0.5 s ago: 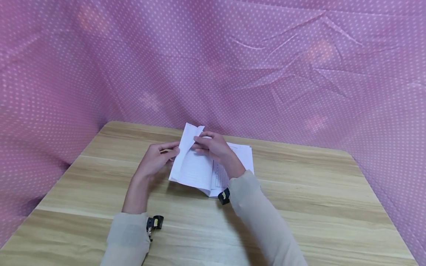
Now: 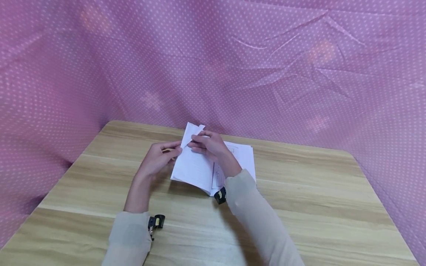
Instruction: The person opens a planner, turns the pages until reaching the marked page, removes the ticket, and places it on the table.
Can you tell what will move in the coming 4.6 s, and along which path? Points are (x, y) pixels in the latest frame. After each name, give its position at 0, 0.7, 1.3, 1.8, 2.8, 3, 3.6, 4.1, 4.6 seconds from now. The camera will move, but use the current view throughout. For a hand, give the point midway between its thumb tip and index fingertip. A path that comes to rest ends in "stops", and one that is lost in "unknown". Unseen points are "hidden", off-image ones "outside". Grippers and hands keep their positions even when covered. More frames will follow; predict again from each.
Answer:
white printed paper ticket: (221, 174) (221, 174) (221, 174) (221, 174) (221, 174) (221, 174) (221, 174) (230, 167) (229, 167)
right hand: (192, 137) (188, 136) (197, 140) (215, 142) (237, 147) (236, 149) stops

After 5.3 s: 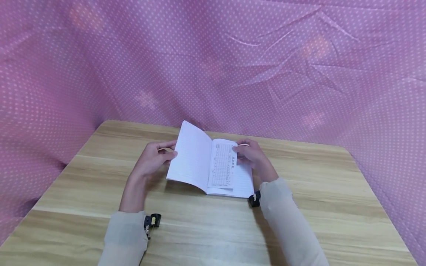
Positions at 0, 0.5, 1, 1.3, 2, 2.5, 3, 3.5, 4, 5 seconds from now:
lined planner notebook: (208, 164) (209, 165) (212, 164) (216, 164) (224, 165) (231, 167) stops
white printed paper ticket: (224, 166) (228, 167) (235, 162) (241, 160) (258, 162) (266, 165) (277, 165) (285, 168) (287, 173) (291, 173)
left hand: (174, 147) (175, 147) (182, 145) (189, 145) (206, 146) (217, 147) (228, 149) (236, 153) (242, 158) (248, 167)
right hand: (231, 146) (235, 144) (239, 140) (245, 138) (260, 138) (267, 140) (276, 142) (283, 145) (285, 150) (289, 155)

